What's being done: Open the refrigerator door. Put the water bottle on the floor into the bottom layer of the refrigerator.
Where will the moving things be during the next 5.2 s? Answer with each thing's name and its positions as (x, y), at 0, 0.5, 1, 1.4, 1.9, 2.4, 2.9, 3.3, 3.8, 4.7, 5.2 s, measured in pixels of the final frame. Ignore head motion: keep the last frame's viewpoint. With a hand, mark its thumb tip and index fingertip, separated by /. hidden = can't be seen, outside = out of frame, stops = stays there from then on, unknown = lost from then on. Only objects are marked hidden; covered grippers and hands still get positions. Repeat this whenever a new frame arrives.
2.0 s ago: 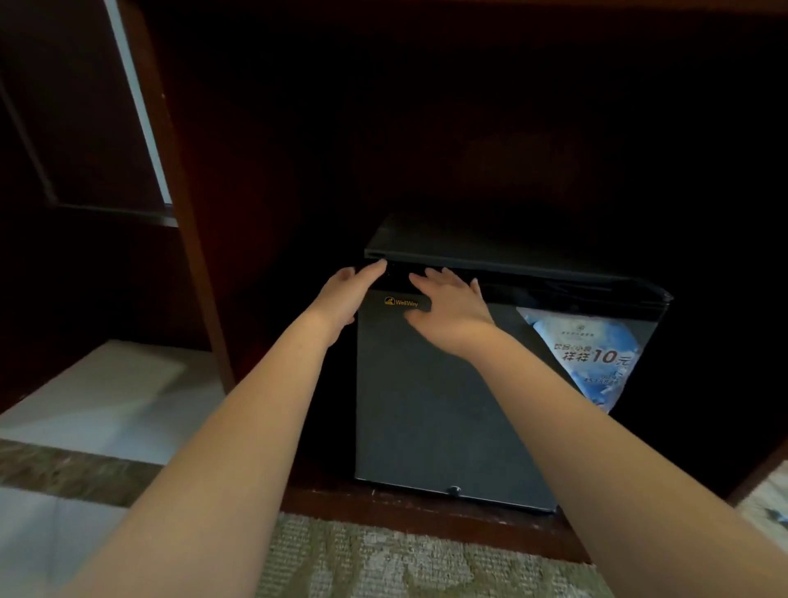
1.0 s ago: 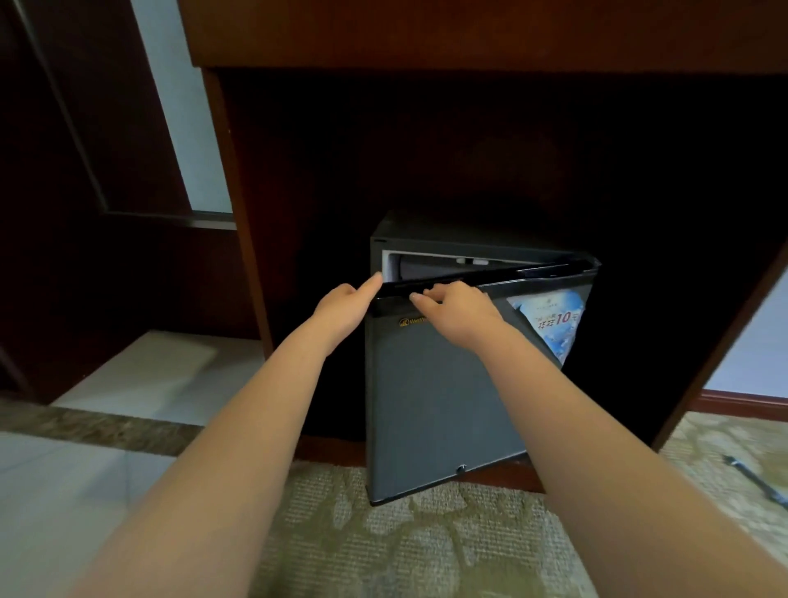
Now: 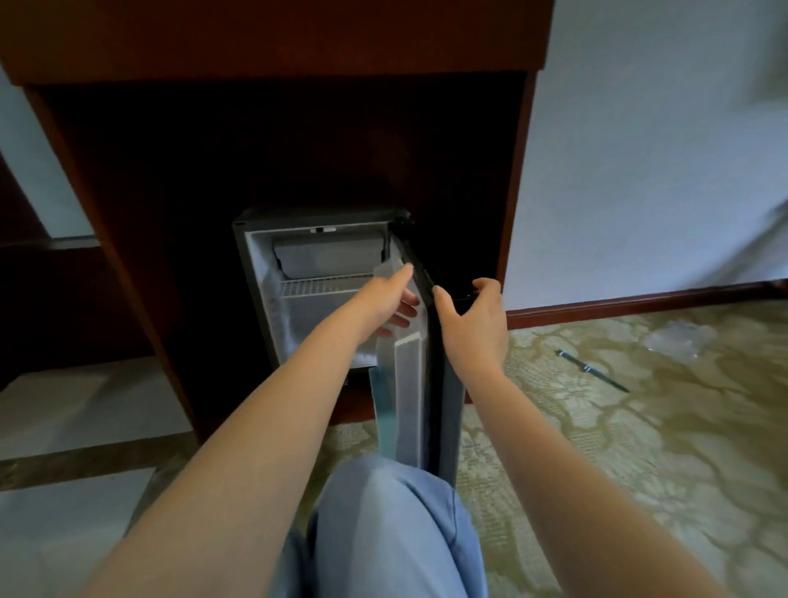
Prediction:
dark grey mini fridge door: (421, 364) (468, 347) (481, 321) (482, 304) stops
water bottle with orange and white label: hidden hidden hidden hidden hidden outside outside outside (626, 516) (663, 525) (659, 520)
left hand: (410, 265)/(421, 306) (521, 247)/(520, 265) (557, 238)/(547, 242) (548, 277)/(538, 286) (602, 389)/(591, 406) (678, 543)/(657, 556) (666, 579)/(644, 580) (650, 573)/(631, 571) (650, 500)/(616, 499) (692, 536)/(659, 506) (688, 536)/(656, 501)
right hand: (441, 284)/(475, 278) (563, 262)/(581, 256) (577, 256)/(606, 236) (577, 285)/(594, 274) (637, 414)/(632, 415) outside outside outside (607, 535)/(634, 514) outside outside

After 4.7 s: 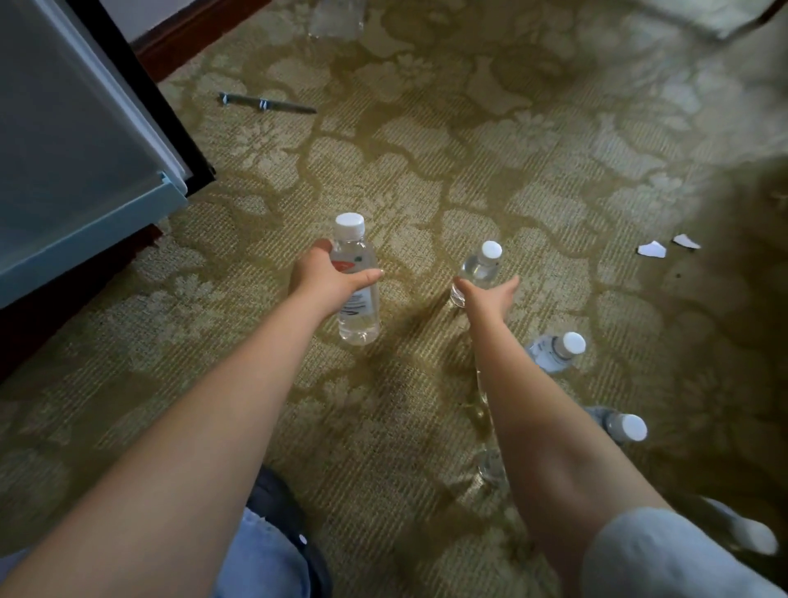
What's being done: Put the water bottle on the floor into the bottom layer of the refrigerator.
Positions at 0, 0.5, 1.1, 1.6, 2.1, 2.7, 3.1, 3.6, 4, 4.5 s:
water bottle with orange and white label: (355, 280) (351, 276) (198, 268) outside hidden outside outside outside outside outside
clear water bottle with white cap: (475, 274) (465, 276) (303, 247) outside hidden outside outside outside outside outside
left hand: (381, 271)/(350, 255) (378, 273)/(346, 250) (237, 260)/(189, 235) outside unknown
right hand: (454, 276)/(515, 276) (450, 272)/(479, 265) (281, 217)/(324, 204) outside unknown

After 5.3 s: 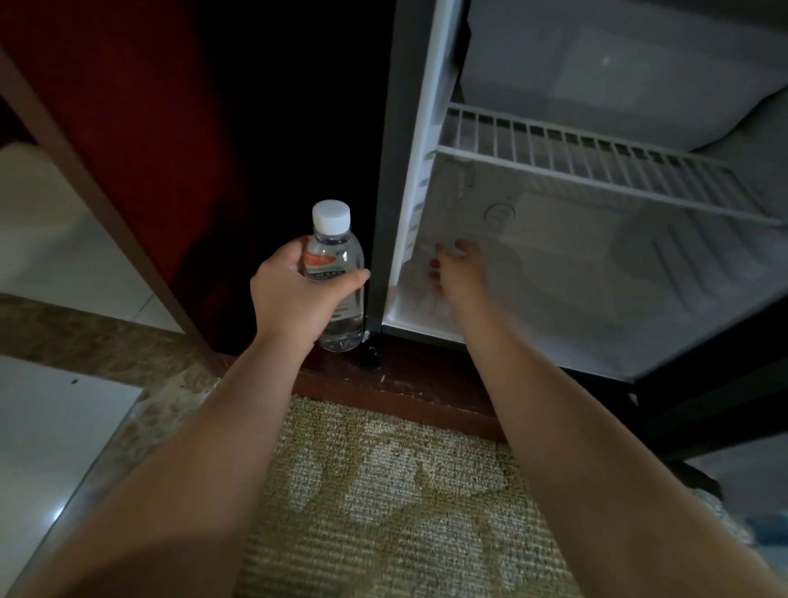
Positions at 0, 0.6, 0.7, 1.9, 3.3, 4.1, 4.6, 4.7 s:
water bottle with orange and white label: (336, 277) (425, 312) (451, 301) (492, 231) (492, 211) (492, 211) (492, 211) hidden
left hand: (366, 272)/(339, 250) (464, 320)/(427, 273) (495, 313)/(452, 259) (419, 252)/(368, 225) (457, 292)/(422, 296) unknown
right hand: (437, 249)/(449, 243) (389, 371)/(418, 328) (411, 355)/(441, 319) (465, 275)/(496, 276) (484, 284)/(483, 299) unknown

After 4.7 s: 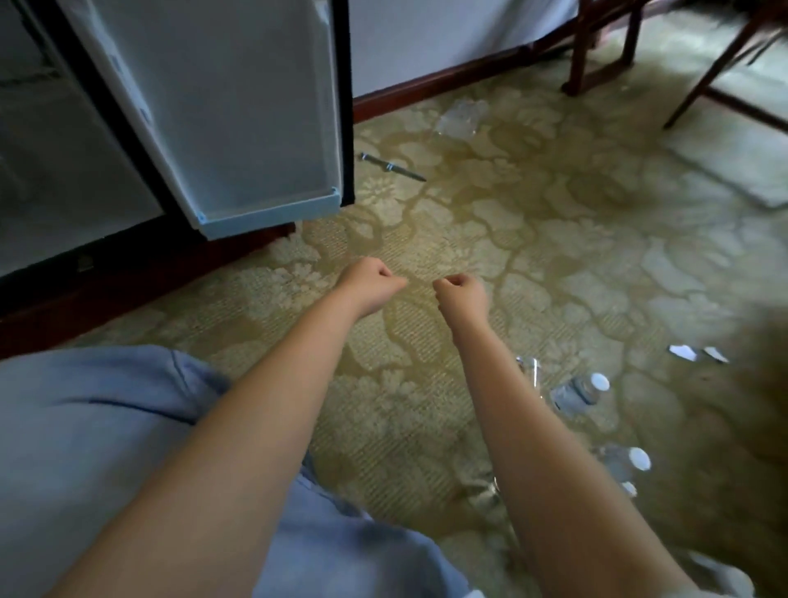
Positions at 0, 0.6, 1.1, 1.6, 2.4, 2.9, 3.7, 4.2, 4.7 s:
water bottle with orange and white label: (527, 376) (527, 376) (536, 378) (523, 370) (469, 340) (507, 356) (508, 339) (381, 251) outside
water bottle with orange and white label: (576, 395) (576, 395) (576, 395) (576, 395) (576, 395) (576, 395) (544, 378) (428, 274) (140, 169)
left hand: (408, 278)/(398, 289) (490, 377)/(465, 366) (484, 365)/(463, 353) (476, 358)/(458, 342) (464, 377)/(448, 333) (493, 379)/(464, 334) (501, 360)/(460, 315) (414, 256)/(357, 233) (53, 125)/outside
right hand: (436, 280)/(433, 283) (509, 413)/(533, 415) (518, 412)/(536, 415) (491, 400)/(528, 395) (482, 318)/(472, 308) (546, 384)/(569, 408) (531, 366)/(559, 376) (415, 258)/(442, 262) (113, 141)/(176, 149)

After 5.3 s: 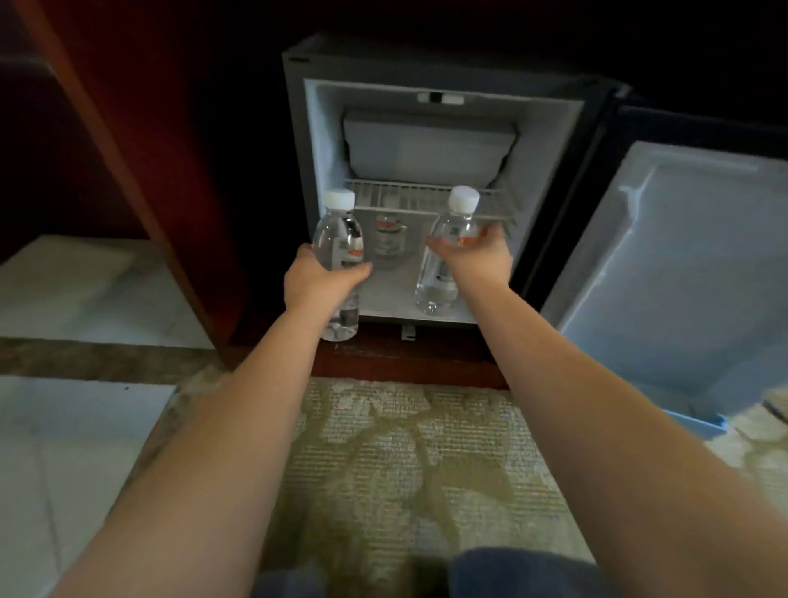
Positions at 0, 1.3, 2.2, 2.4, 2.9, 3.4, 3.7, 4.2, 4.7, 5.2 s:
water bottle with orange and white label: (337, 265) (367, 271) (365, 266) (366, 265) (371, 264) (396, 264) (425, 258) (451, 250) (447, 240) (442, 237)
water bottle with orange and white label: (446, 250) (425, 263) (419, 234) stops
left hand: (371, 259)/(330, 249) (386, 276)/(364, 264) (384, 271)/(364, 258) (386, 270)/(364, 257) (392, 266)/(369, 256) (419, 266)/(391, 253) (399, 248)/(391, 255) (411, 287)/(396, 295) (407, 289)/(394, 298) (404, 282)/(393, 294)
right hand: (428, 229)/(467, 230) (409, 283)/(430, 284) (404, 263)/(410, 261) (410, 271)/(417, 258) (376, 311)/(380, 286) (381, 302)/(390, 279) (407, 288)/(420, 276) (428, 278)/(443, 268) (422, 255)/(437, 255) (424, 268)/(438, 265)

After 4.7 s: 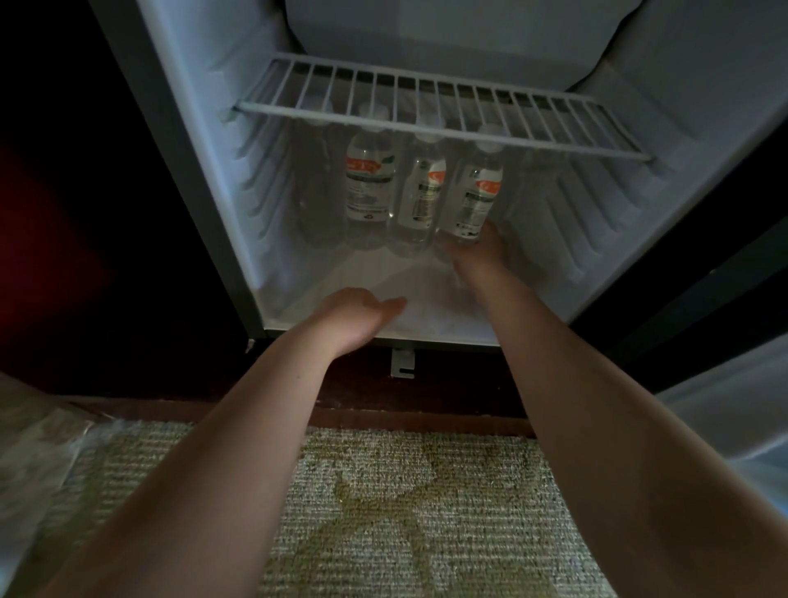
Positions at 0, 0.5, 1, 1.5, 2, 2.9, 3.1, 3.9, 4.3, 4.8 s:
left hand: (406, 292)/(380, 314) (402, 282)/(380, 307) (422, 287)/(386, 297) outside unknown
right hand: (429, 224)/(451, 223) (433, 248)/(455, 241) (462, 300)/(462, 302) outside unknown

